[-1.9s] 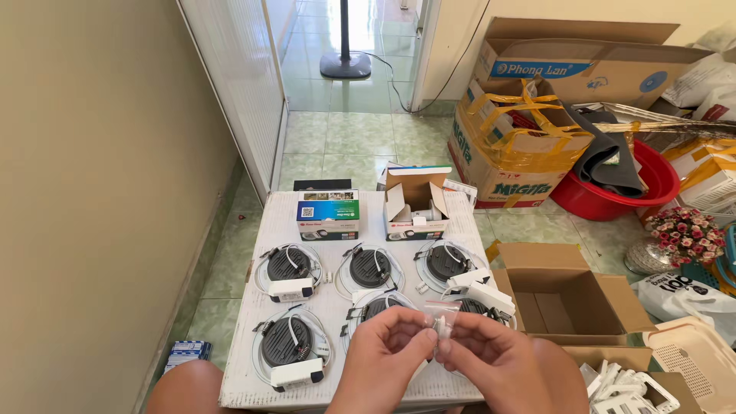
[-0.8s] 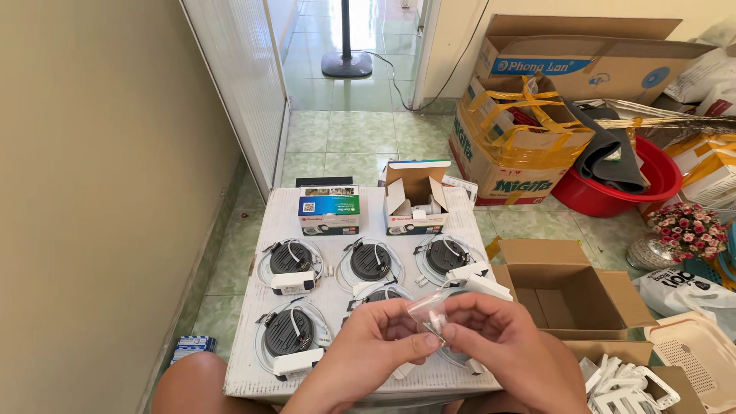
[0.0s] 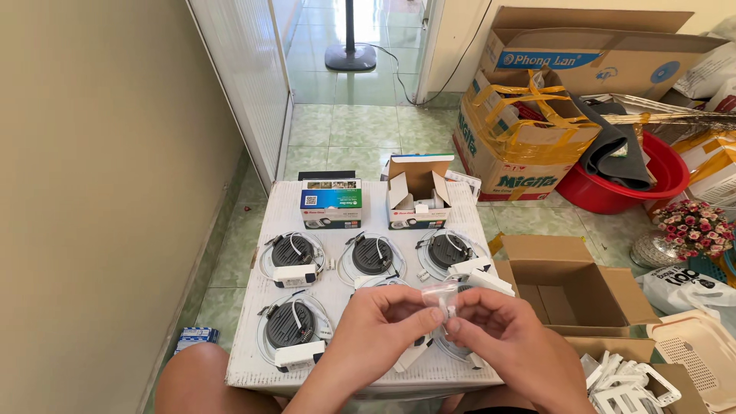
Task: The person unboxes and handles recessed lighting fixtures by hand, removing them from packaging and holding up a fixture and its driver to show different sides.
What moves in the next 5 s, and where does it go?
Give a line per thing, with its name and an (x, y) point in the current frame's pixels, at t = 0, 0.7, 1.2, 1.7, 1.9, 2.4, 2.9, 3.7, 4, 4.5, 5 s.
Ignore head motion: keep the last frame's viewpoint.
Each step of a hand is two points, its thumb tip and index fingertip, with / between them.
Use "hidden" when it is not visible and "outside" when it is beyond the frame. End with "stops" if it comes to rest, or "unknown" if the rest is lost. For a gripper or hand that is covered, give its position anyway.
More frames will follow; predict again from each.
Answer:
small clear plastic bag of screws: (443, 305) (444, 312) (443, 303) (445, 304) (448, 306) (446, 295) (437, 285) hidden hidden hidden hidden
left hand: (442, 313)/(444, 311) (438, 307)/(441, 294) (441, 315)/(430, 288) (442, 312)/(433, 298) (434, 305)/(443, 298) (440, 311)/(421, 267) (432, 281)/(425, 255) (395, 207)/(395, 191) (403, 214)/(407, 200) (417, 217)/(419, 211) (418, 214)/(421, 211)
right hand: (448, 321)/(444, 314) (451, 312)/(444, 303) (449, 312)/(441, 303) (455, 313)/(450, 301) (452, 315)/(445, 302) (456, 315)/(454, 286) (444, 280)/(439, 275) (425, 186)/(421, 181) (439, 180)/(434, 175) (441, 182)/(438, 173) (437, 203)/(435, 195)

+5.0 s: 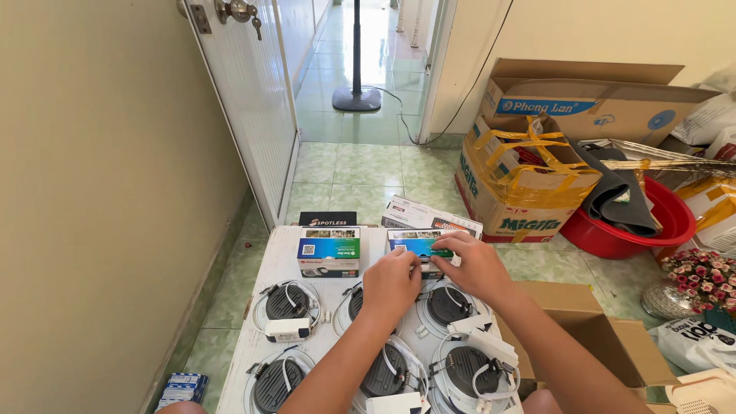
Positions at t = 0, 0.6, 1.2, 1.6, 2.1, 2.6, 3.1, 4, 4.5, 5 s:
small blue-green product box: (419, 247) (417, 246) (416, 246) (417, 247) (417, 247) (411, 239) (315, 235) (375, 241) (459, 321) (472, 411)
small blue-green product box: (329, 252) (329, 252) (329, 252) (329, 252) (329, 252) (330, 254) (320, 267) (385, 260) hidden hidden
left hand: (416, 268)/(419, 264) (419, 268)/(416, 260) (416, 269)/(414, 263) (416, 267)/(415, 264) (414, 264)/(412, 259) (297, 246)/(289, 237) (291, 217)/(290, 231) (353, 245)/(348, 239) (451, 333)/(440, 339) outside/(454, 410)
right hand: (436, 257)/(433, 248) (434, 266)/(430, 258) (428, 268)/(431, 265) (429, 269)/(431, 268) (426, 264)/(426, 251) (421, 269)/(423, 219) (332, 258)/(336, 202) (404, 239)/(399, 237) (468, 311)/(468, 312) (478, 398)/(480, 388)

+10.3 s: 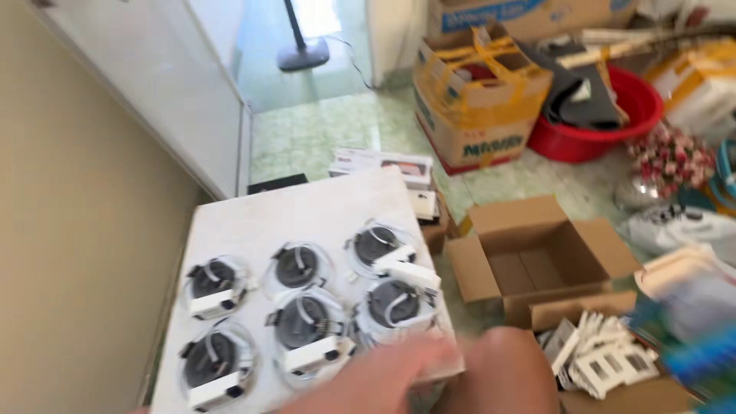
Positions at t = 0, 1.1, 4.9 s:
stack of three downlight boxes: (696, 328) (405, 158) hidden
left hand: (522, 332)/(475, 327) (394, 219)/(372, 152) outside/(291, 403)
right hand: (682, 128)/(594, 162) (428, 223)/(429, 195) (455, 368)/(448, 331)

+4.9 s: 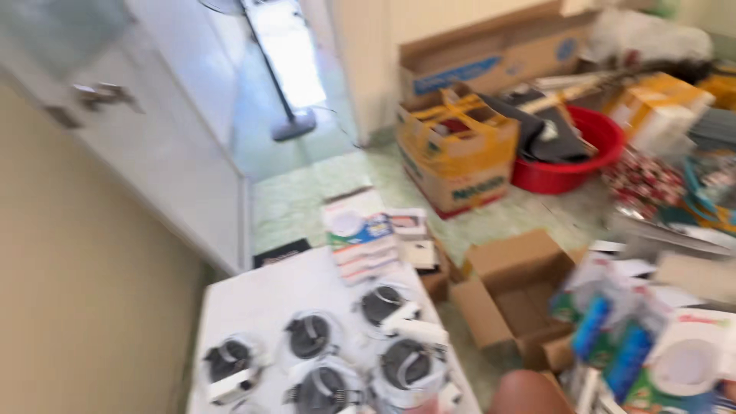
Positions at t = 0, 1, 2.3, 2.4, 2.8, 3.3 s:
stack of three downlight boxes: (650, 339) (188, 296) (49, 267) (40, 264) (5, 249) (35, 231)
left hand: (412, 378)/(422, 374) (227, 334)/(176, 264) (95, 245)/(127, 264) (88, 238)/(122, 260) (78, 223)/(111, 258) (96, 207)/(124, 241)
right hand: (608, 359)/(596, 335) (274, 315)/(276, 258) (128, 227)/(196, 218) (122, 223)/(193, 216) (90, 222)/(185, 212) (95, 260)/(172, 235)

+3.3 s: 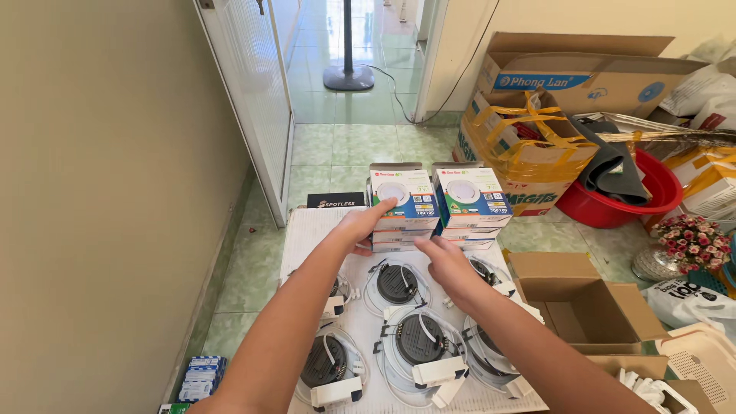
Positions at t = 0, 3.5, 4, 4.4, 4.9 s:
stack of three downlight boxes: (403, 205) (385, 219) stops
stack of two downlight boxes: hidden hidden (345, 220) (343, 228) (331, 208)
left hand: (401, 200)/(372, 223) (381, 361)/(371, 292) (319, 239)/(305, 195) (320, 251)/(310, 216) (317, 228)/(308, 213)

